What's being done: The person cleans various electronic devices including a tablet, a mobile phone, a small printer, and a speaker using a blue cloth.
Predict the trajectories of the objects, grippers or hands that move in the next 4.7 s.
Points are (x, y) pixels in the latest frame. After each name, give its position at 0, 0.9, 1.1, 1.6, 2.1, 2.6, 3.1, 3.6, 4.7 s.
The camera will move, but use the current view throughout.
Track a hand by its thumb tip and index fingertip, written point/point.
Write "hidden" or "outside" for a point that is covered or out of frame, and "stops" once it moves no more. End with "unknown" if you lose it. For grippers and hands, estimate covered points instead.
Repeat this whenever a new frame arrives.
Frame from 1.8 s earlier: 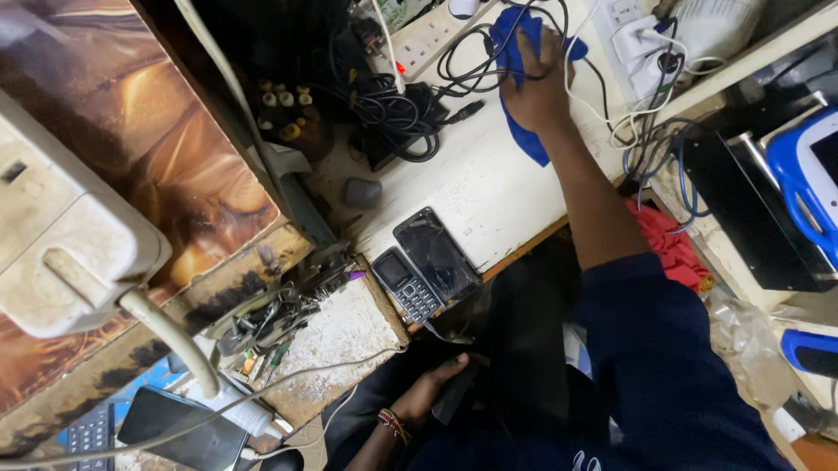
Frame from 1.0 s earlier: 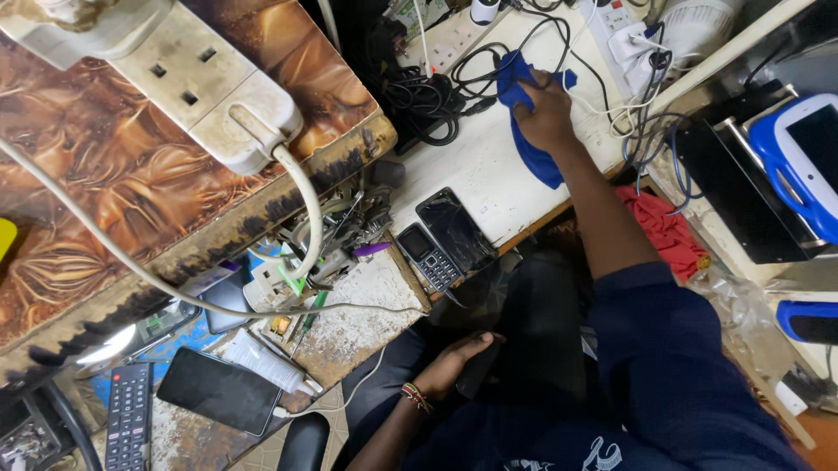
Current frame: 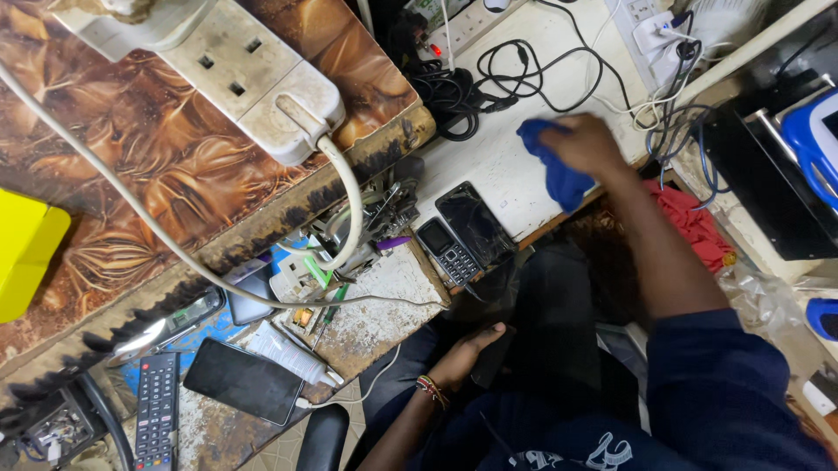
blue cloth: (555, 164) (489, 35) (466, 53) (473, 47) (518, 31) (502, 20) (512, 42) (507, 71) (529, 71)
left hand: (502, 325)/(517, 329) (494, 325)/(505, 333) (493, 325)/(507, 329) (495, 320)/(506, 331) (493, 317)/(502, 317) stops
right hand: (543, 132)/(542, 125) (495, 37)/outside (470, 34)/(466, 1) (436, 62)/(439, 20) (492, 42)/(491, 8) (514, 19)/outside (519, 78)/(501, 56) (511, 92)/(512, 64) (529, 89)/(540, 63)

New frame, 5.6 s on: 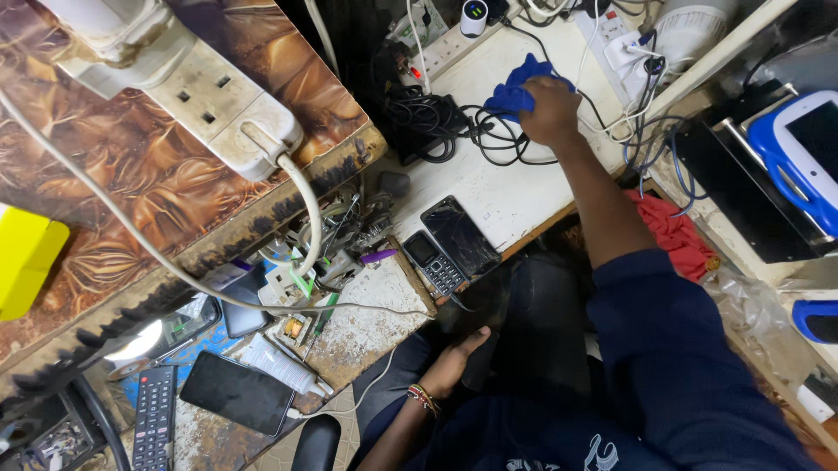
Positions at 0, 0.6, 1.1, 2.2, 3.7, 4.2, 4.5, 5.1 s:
blue cloth: (519, 92) (571, 152) (524, 211) (516, 166) (501, 184) (460, 108) (466, 107) (536, 126)
left hand: (483, 345)/(490, 327) (493, 324)/(493, 331) (495, 323)/(496, 331) (491, 328)/(502, 334) (496, 324)/(497, 331) (485, 330)/(490, 326) stops
right hand: (523, 110)/(518, 85) (598, 164)/(586, 125) (515, 234)/(521, 191) (507, 163)/(511, 138) (504, 203)/(505, 173) (451, 156)/(445, 83) (453, 134)/(455, 106) (547, 106)/(564, 105)

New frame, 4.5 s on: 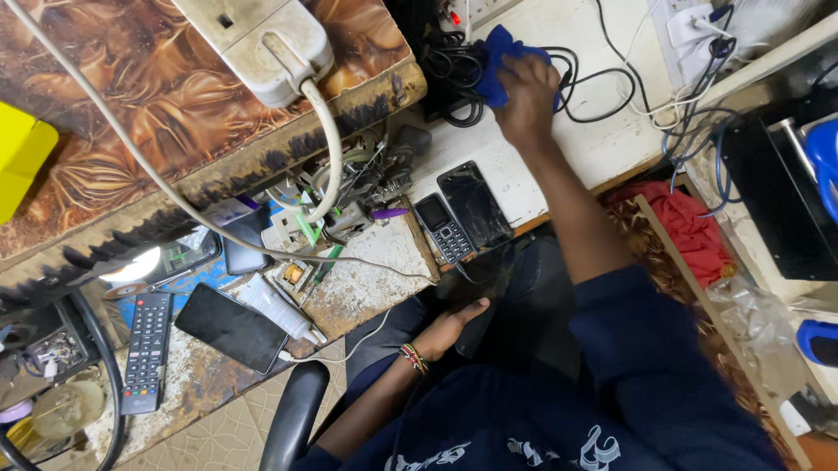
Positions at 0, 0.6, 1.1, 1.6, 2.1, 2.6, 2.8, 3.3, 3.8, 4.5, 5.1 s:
blue cloth: (505, 65) (580, 98) (463, 142) (511, 55) (481, 67) (484, 79) (482, 83) (469, 84) (495, 83) (569, 186) (661, 13)
black power adapter with tangled cable: (458, 76) (458, 76) (458, 76) (479, 53) (477, 38) (465, 36) (468, 48) stops
left hand: (484, 303)/(492, 300) (485, 304)/(491, 299) (490, 301)/(487, 303) (482, 303)/(493, 301) (483, 298)/(493, 295) (483, 301)/(492, 298) (483, 302)/(490, 300) (483, 301)/(489, 297) (485, 299)/(494, 296) (497, 292)/(498, 299) (482, 302)/(490, 301)
right hand: (487, 93)/(494, 63) (598, 76)/(613, 79) (467, 155)/(457, 120) (507, 46)/(524, 27) (467, 88)/(469, 61) (404, 117)/(433, 57) (395, 111)/(432, 52) (425, 127)/(410, 91) (471, 104)/(500, 61) (579, 174)/(578, 151) (624, 72)/(652, 5)

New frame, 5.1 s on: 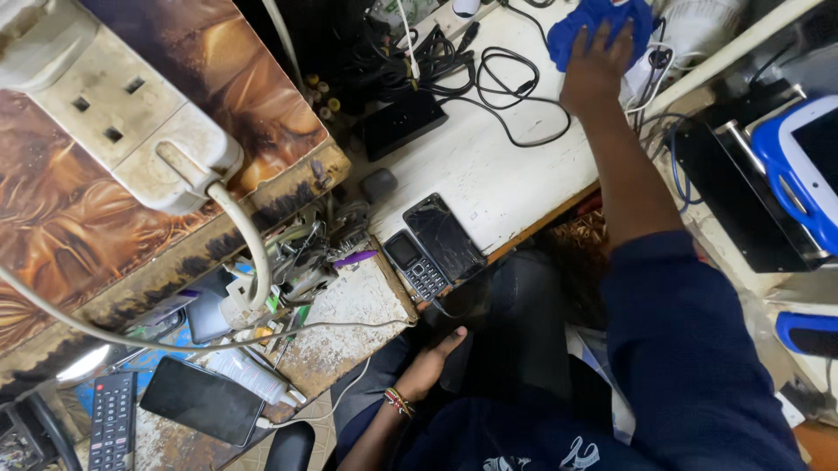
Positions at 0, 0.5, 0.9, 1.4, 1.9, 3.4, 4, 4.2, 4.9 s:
blue cloth: (596, 29) (603, 30) (604, 23) (595, 49) (579, 79) outside (479, 133) (480, 181) (560, 154)
left hand: (463, 331)/(472, 326) (465, 333)/(470, 325) (462, 333)/(466, 325) (465, 331)/(471, 323) (466, 331)/(472, 327) (463, 321)/(466, 313) (462, 320)/(468, 308) (466, 321)/(473, 314) (477, 324)/(478, 325)
right hand: (570, 86)/(586, 22) (598, 45)/(608, 21) (582, 57)/(608, 11) (590, 68)/(592, 46) (598, 53)/(594, 38) (451, 6)/outside unknown

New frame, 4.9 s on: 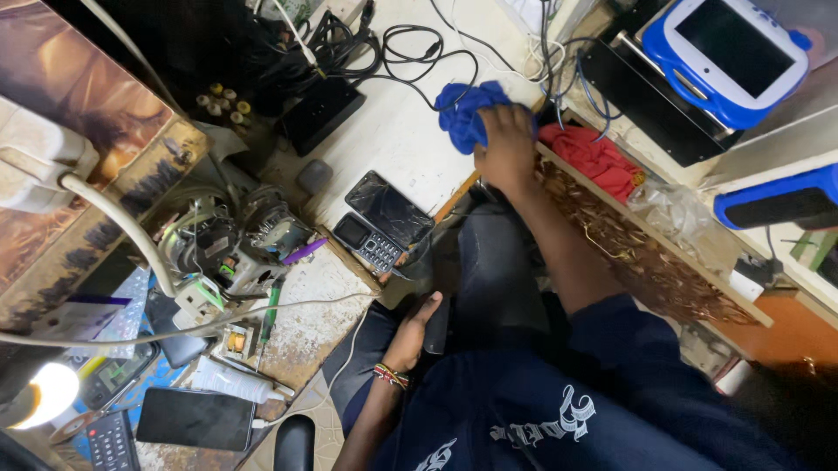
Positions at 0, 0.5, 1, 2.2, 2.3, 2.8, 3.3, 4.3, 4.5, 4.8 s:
blue cloth: (474, 113) (505, 221) (502, 269) (493, 290) (481, 294) (457, 260) (450, 317) (446, 142) (449, 158) (480, 174)
small black portable printer: (436, 324) (438, 327) (469, 332) (440, 299) (435, 295) (447, 336) (411, 323) (407, 135) (404, 139) (410, 136)
left hand: (440, 292)/(445, 293) (437, 297)/(448, 289) (469, 294)/(474, 281) (410, 278)/(425, 252) (413, 277)/(425, 252) (425, 287)/(447, 275) (382, 283)/(410, 269) (413, 329)/(433, 309) (399, 338)/(419, 317) (396, 349)/(414, 324)
right hand: (483, 145)/(481, 110) (494, 239)/(502, 216) (480, 312)/(493, 275) (471, 337)/(477, 330) (464, 353)/(472, 350) (451, 277)/(463, 278) (448, 368)/(449, 349) (403, 161)/(441, 133) (416, 139)/(461, 149) (459, 156)/(470, 155)

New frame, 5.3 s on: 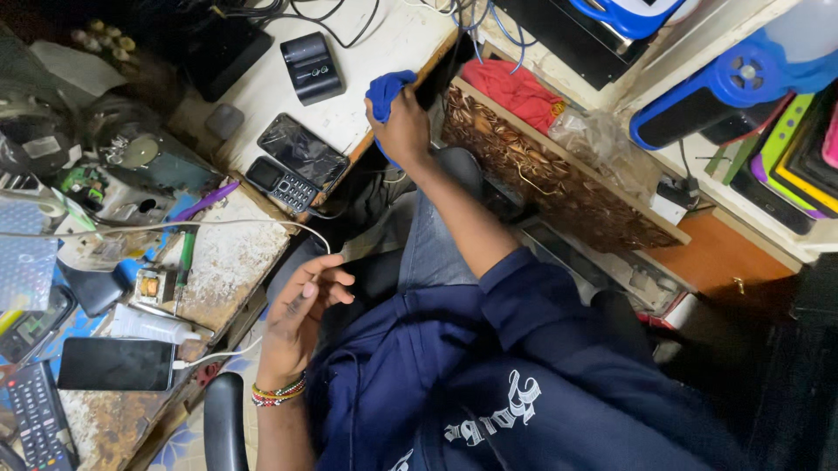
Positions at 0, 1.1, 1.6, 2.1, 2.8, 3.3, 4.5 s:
blue cloth: (388, 99) (409, 112) (410, 114) (411, 119) (412, 117) (417, 118) (438, 210)
left hand: (310, 286)/(339, 260) (355, 242)/(348, 221) (336, 210)/(289, 190) (333, 205)/(293, 192) (349, 210)/(300, 189) (355, 208)/(302, 192) (438, 193)/(440, 209)
right hand: (365, 102)/(383, 89) (385, 120)/(403, 115) (393, 123)/(407, 113) (394, 127)/(407, 116) (391, 124)/(405, 114) (399, 129)/(412, 121) (428, 245)/(428, 228)

